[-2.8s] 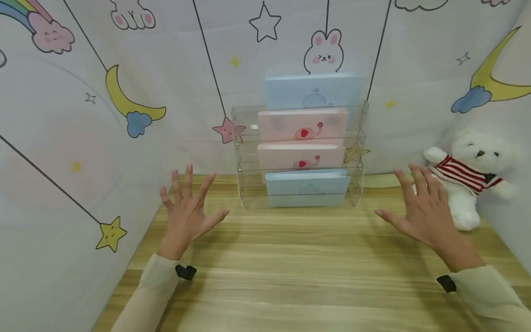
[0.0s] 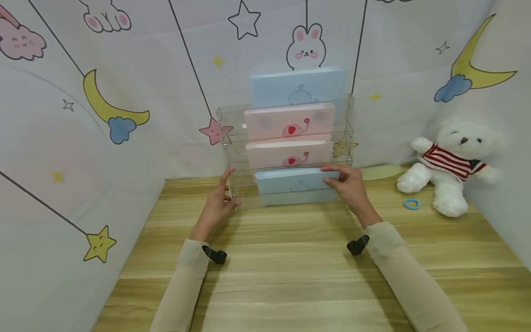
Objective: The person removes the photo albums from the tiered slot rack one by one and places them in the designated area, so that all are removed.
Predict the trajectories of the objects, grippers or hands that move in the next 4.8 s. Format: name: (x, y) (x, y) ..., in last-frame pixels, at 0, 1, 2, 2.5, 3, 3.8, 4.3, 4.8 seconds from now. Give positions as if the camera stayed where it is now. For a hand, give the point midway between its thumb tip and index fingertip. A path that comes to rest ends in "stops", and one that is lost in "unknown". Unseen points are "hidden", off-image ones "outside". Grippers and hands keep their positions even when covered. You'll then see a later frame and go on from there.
blue whale photo album: (297, 186) (296, 177) (290, 198) (288, 215) (287, 225) stops
right hand: (317, 174) (319, 165) (315, 175) (312, 187) (310, 196) (305, 199) (303, 204) (300, 205)

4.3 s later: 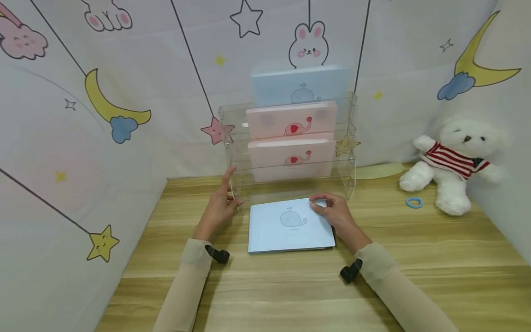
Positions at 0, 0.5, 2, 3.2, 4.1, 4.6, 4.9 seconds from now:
right hand: (305, 203) (302, 204) (329, 159) (324, 146) (315, 145) (309, 146) (308, 147)

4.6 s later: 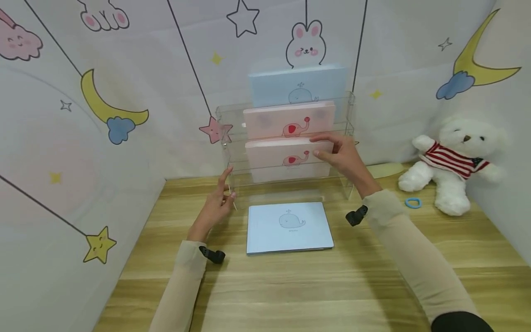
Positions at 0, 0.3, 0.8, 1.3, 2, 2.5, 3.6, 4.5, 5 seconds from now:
pink elephant photo album: (290, 160) (289, 160) (290, 160) (289, 159) (288, 155) (287, 148) (295, 144) (318, 155) (326, 162)
right hand: (307, 146) (306, 147) (307, 147) (305, 145) (306, 141) (308, 135) (316, 127) (340, 139) (349, 146)

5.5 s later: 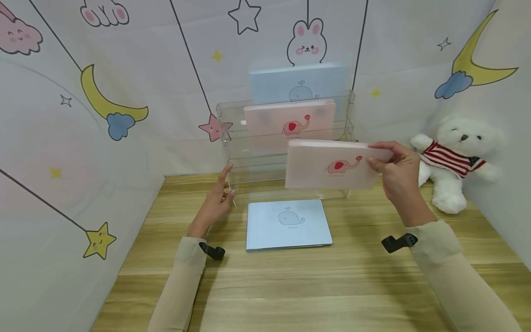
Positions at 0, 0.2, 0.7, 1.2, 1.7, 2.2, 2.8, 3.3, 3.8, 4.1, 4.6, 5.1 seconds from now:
pink elephant photo album: (335, 165) (339, 168) (348, 179) (354, 185) (360, 190) (366, 193) (372, 199) (374, 205) (374, 209) (373, 211) stops
right hand: (359, 150) (363, 153) (370, 161) (375, 167) (382, 171) (387, 172) (392, 174) (389, 177) (386, 181) (383, 183) (381, 186) (381, 188)

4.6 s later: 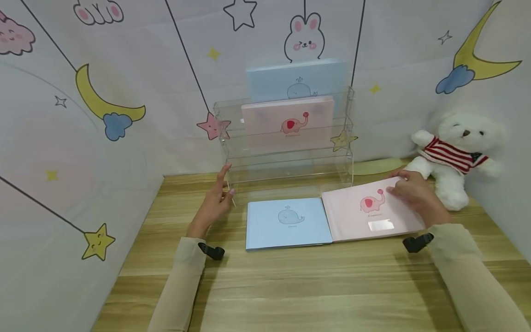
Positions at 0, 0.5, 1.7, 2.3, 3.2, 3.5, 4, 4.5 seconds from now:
right hand: (382, 184) (381, 186) (383, 144) (366, 126) (328, 109) (317, 109) (304, 109) (305, 103)

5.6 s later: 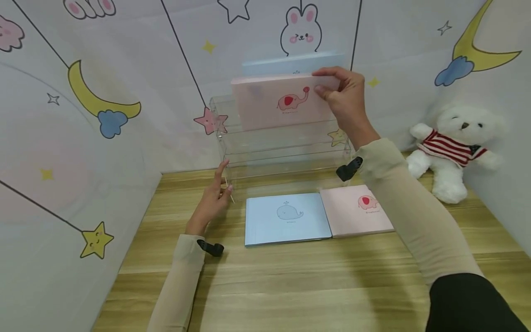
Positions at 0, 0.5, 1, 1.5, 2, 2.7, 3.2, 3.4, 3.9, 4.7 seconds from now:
pink elephant photo album: (285, 102) (288, 107) (296, 118) (298, 123) (300, 139) (296, 160) (293, 178) (291, 190) (290, 208) (290, 232)
right hand: (308, 83) (312, 81) (320, 93) (324, 100) (327, 113) (325, 136) (322, 154) (321, 164) (319, 181) (313, 203)

